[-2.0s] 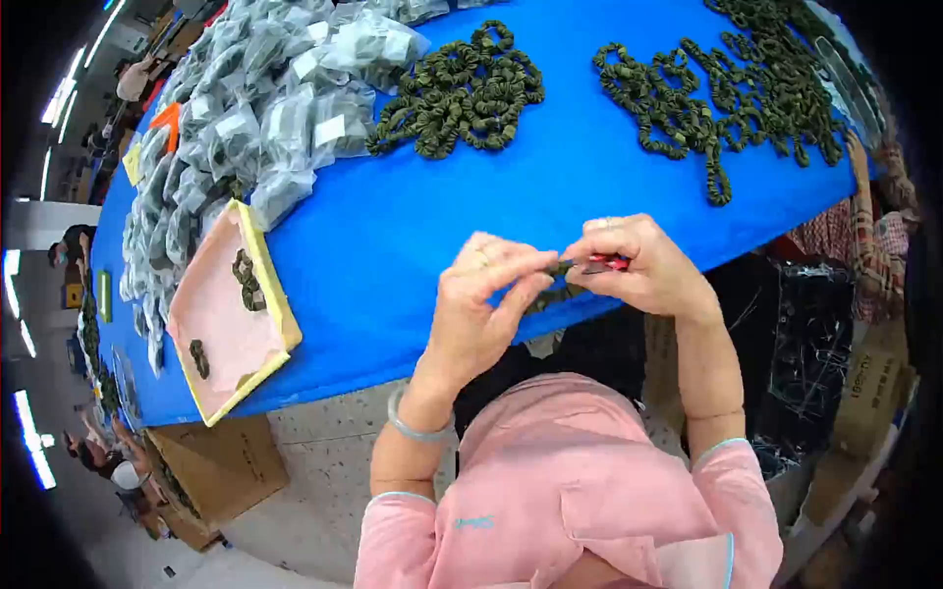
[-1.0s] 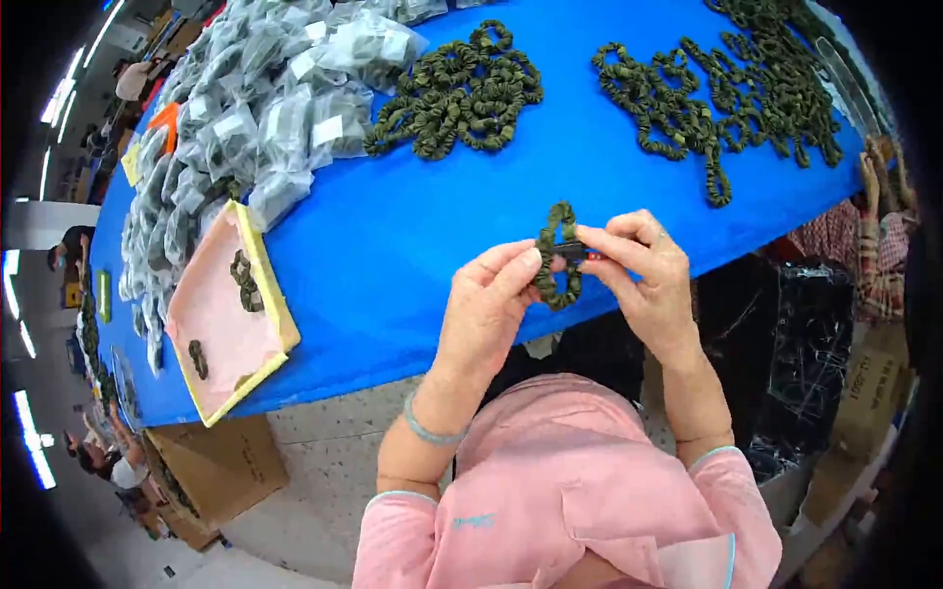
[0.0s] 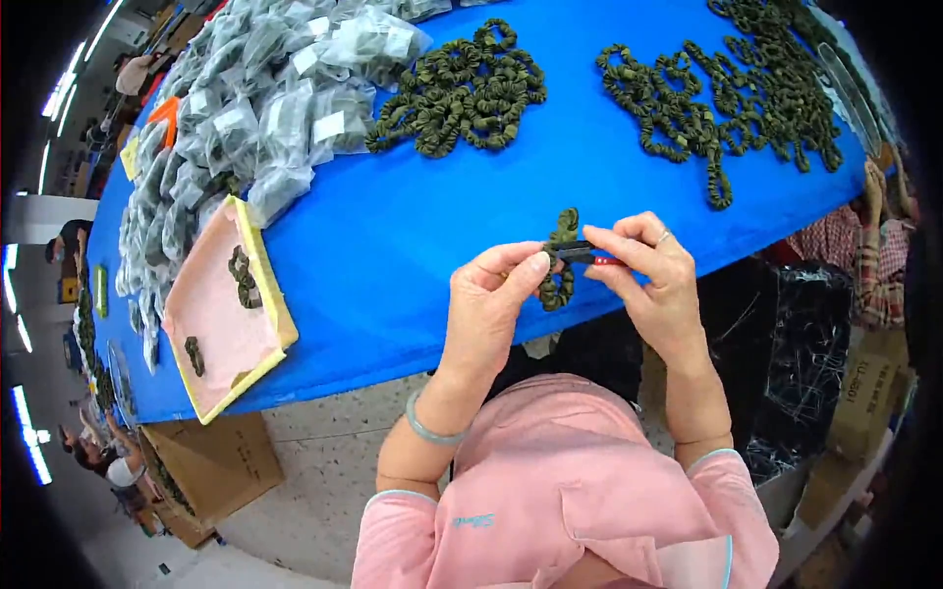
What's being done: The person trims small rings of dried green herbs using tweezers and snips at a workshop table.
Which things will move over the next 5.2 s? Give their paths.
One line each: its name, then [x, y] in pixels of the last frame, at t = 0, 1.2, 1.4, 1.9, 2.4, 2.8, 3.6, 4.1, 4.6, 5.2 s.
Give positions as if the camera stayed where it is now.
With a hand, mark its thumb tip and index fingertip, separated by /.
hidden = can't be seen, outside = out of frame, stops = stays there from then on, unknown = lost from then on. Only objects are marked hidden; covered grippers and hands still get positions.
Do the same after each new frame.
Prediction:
red-handled thread snips: [586, 253] [598, 260] [594, 260] [592, 258] [594, 257] [581, 255] [598, 234] [609, 221] [608, 230] [587, 241]
dark green ruffled ring: [558, 259] [531, 230] [536, 231] [525, 234] [527, 234] [524, 233] hidden hidden hidden hidden
left hand: [541, 264]/[543, 245] [551, 278]/[527, 253] [552, 280]/[528, 249] [555, 276]/[532, 254] [555, 277]/[530, 251] [554, 276]/[536, 255] [496, 113]/[488, 98] [552, 243]/[557, 220] [542, 258]/[544, 222] [548, 265]/[545, 223]
right hand: [595, 270]/[587, 238] [590, 278]/[590, 238] [588, 279]/[587, 239] [583, 280]/[582, 238] [588, 275]/[585, 237] [582, 280]/[578, 237] [643, 170]/[651, 144] [576, 231]/[568, 184] [594, 245]/[596, 210] [589, 256]/[588, 218]

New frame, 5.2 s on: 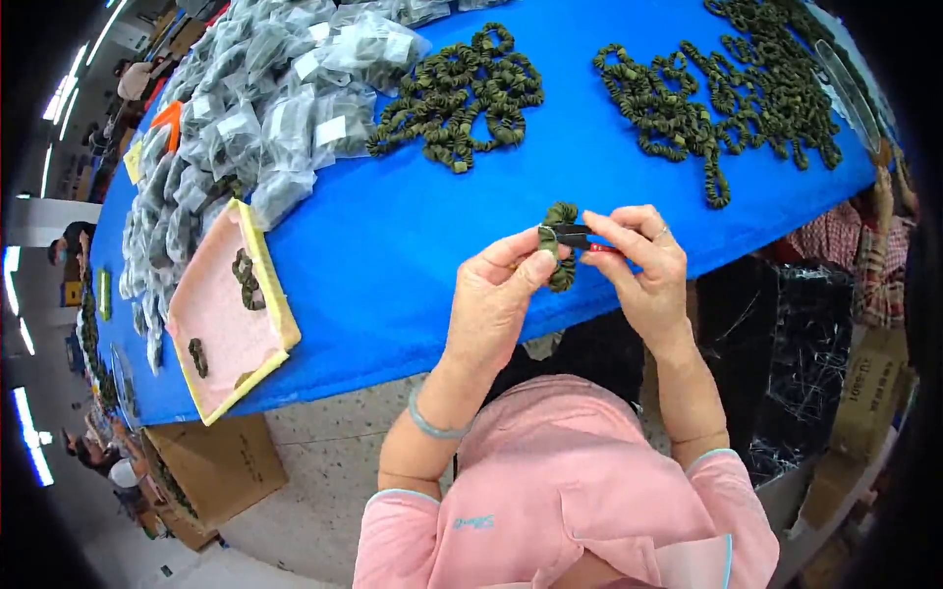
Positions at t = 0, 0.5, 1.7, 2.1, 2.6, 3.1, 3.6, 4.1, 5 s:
red-handled thread snips: [584, 240] [606, 273] [581, 243] [589, 283] [586, 278] [593, 274] [593, 282] [585, 285] [599, 238]
dark green ruffled ring: [558, 247] [564, 237] [546, 227] [555, 230] [551, 237] [550, 235] [560, 239] [549, 232] [553, 252]
left hand: [545, 264]/[542, 223] [558, 268]/[557, 237] [551, 262]/[543, 229] [558, 268]/[551, 233] [558, 274]/[556, 238] [552, 270]/[551, 240] [557, 277]/[563, 243] [555, 270]/[568, 247] [532, 247]/[537, 225]
right hand: [586, 256]/[584, 218] [587, 257]/[583, 222] [582, 262]/[582, 223] [583, 265]/[580, 246] [580, 260]/[580, 255] [576, 265]/[572, 246] [584, 265]/[582, 258] [582, 270]/[586, 261] [592, 263]/[596, 228]

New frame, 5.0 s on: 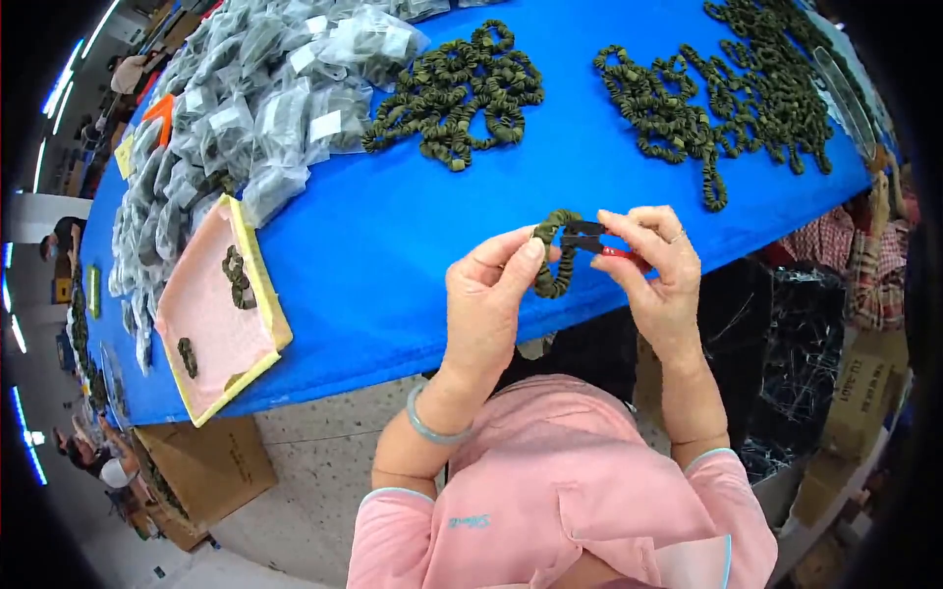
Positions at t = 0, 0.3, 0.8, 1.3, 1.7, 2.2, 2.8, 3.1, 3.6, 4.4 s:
red-handled thread snips: [601, 240] [595, 242] [623, 234] [608, 240] [592, 249] [592, 289] [651, 255] [605, 252] [609, 251] [679, 180]
dark green ruffled ring: [556, 253] [560, 257] [565, 239] [533, 243] [527, 241] [543, 242] [547, 252] [540, 247] [537, 247] hidden
left hand: [535, 248]/[539, 225] [541, 251]/[543, 226] [572, 275]/[570, 257] [556, 276]/[548, 260] [546, 270]/[543, 257] [556, 278]/[562, 262] [565, 286]/[562, 262] [555, 276]/[549, 256] [549, 269]/[553, 253] [451, 170]/[457, 157]
right hand: [594, 264]/[599, 229] [596, 262]/[596, 228] [571, 245]/[576, 251] [591, 251]/[594, 218] [591, 272]/[592, 232] [588, 268]/[586, 249] [590, 275]/[594, 255] [591, 276]/[592, 234] [601, 269]/[603, 236] [641, 179]/[635, 161]

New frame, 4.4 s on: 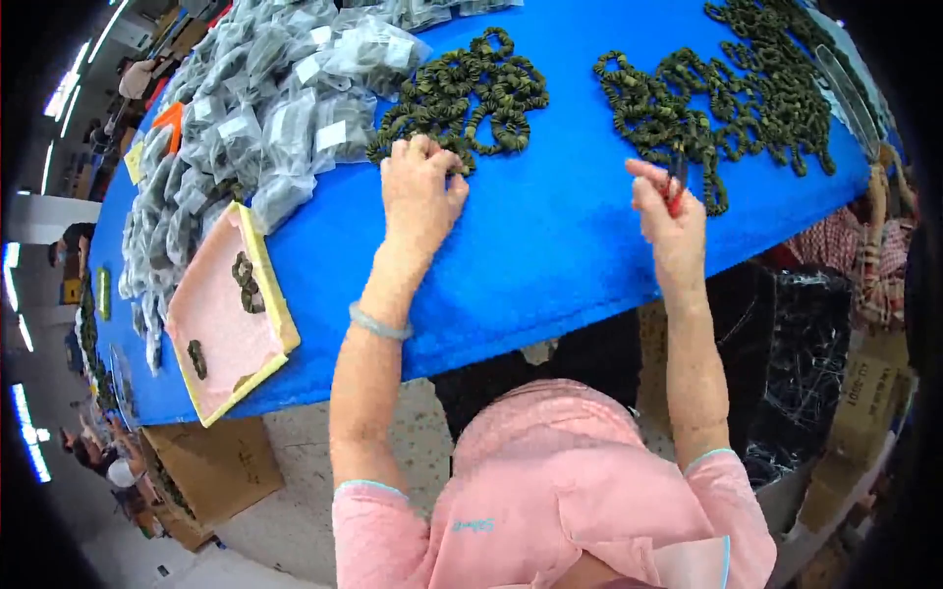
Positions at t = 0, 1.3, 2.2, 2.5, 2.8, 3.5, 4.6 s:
red-handled thread snips: [675, 186] [603, 233] [599, 226] [609, 207] [692, 159] [609, 210] [575, 258]
dark green ruffled ring: hidden [553, 247] [553, 243] [553, 238] [633, 152] [753, 187] [753, 187]
dark green ruffled ring: hidden hidden hidden hidden hidden [541, 204] [536, 237]
left hand: [452, 179]/[458, 166] [538, 271]/[539, 248] [565, 276]/[561, 261] [565, 283]/[556, 263] [516, 228]/[511, 213] [544, 230]/[536, 214] [552, 268]/[537, 247]
right hand: [637, 185]/[631, 167] [577, 251]/[579, 233] [563, 239]/[564, 243] [575, 226]/[563, 244] [649, 163]/[627, 170] [588, 226]/[587, 187] [577, 278]/[575, 239]

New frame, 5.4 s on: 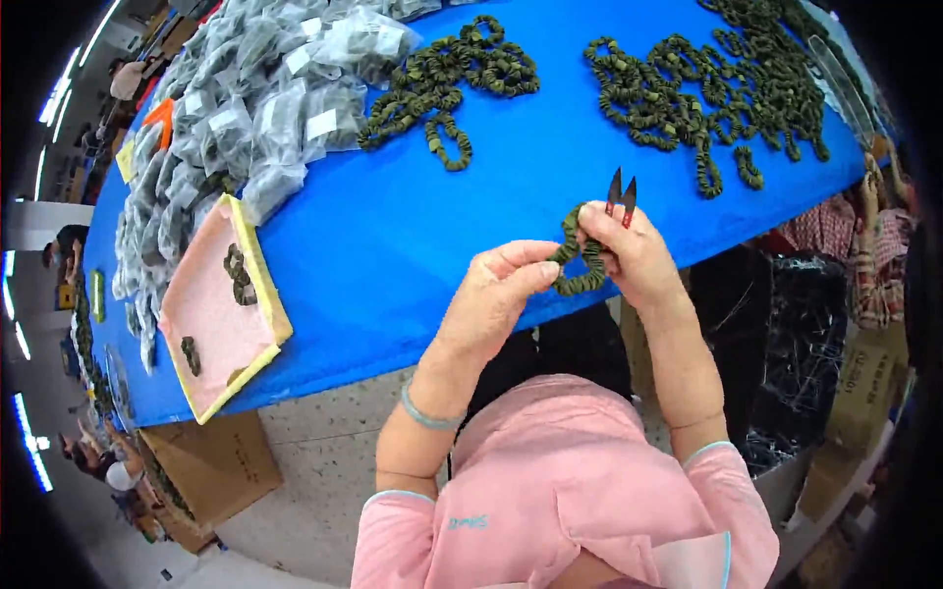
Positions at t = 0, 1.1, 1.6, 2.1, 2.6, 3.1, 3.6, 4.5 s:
red-handled thread snips: [620, 205] [575, 239] [624, 231] [622, 240] [579, 242] [680, 248] [762, 258] [697, 270]
dark green ruffled ring: [579, 253] [552, 244] [578, 251] [578, 249] [521, 221] [589, 83] [614, 58] [614, 58]
left hand: [552, 270]/[556, 247] [516, 243]/[531, 235] [550, 259]/[564, 254] [556, 274]/[557, 252] [532, 258]/[538, 233] [611, 178]/[610, 153] [488, 263]/[518, 245] [572, 335]/[559, 324]
right hand: [585, 213]/[576, 228] [579, 256]/[576, 222] [573, 247]/[569, 221] [576, 239]/[568, 209] [572, 263]/[570, 222] [672, 217]/[694, 174] [726, 250]/[735, 218] [659, 263]/[650, 250]

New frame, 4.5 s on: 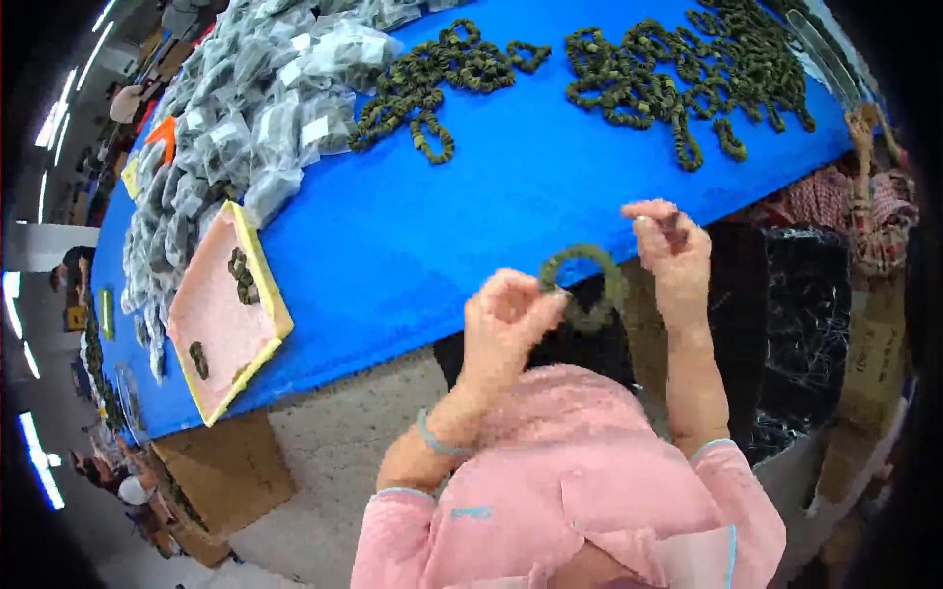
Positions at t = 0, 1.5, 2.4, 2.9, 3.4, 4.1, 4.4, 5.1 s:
red-handled thread snips: [672, 228] [561, 219] [545, 218] [564, 198] [524, 71] [529, 60] [495, 95] [551, 155]
dark green ruffled ring: [582, 287] [505, 234] [485, 213] [496, 214] hidden hidden hidden hidden
pile of dark green rings: [430, 82] [430, 82] [430, 82] [430, 82] [427, 78] [377, 163] stops
dark green ruffled ring: [528, 56] [528, 56] [528, 56] [528, 56] [528, 56] [528, 56] [463, 123] [465, 143]
left hand: [555, 304]/[540, 294] [518, 255]/[512, 236] [504, 238]/[498, 225] [520, 236]/[512, 221] [471, 76]/[464, 55] [411, 172]/[409, 150] [437, 212]/[425, 179] [487, 201]/[480, 191]
right hand: [633, 225]/[622, 213] [549, 237]/[546, 213] [543, 240]/[541, 199] [535, 223]/[534, 202] [536, 69]/[528, 54] [524, 62]/[531, 55] [472, 119]/[497, 126] [510, 174]/[515, 184]

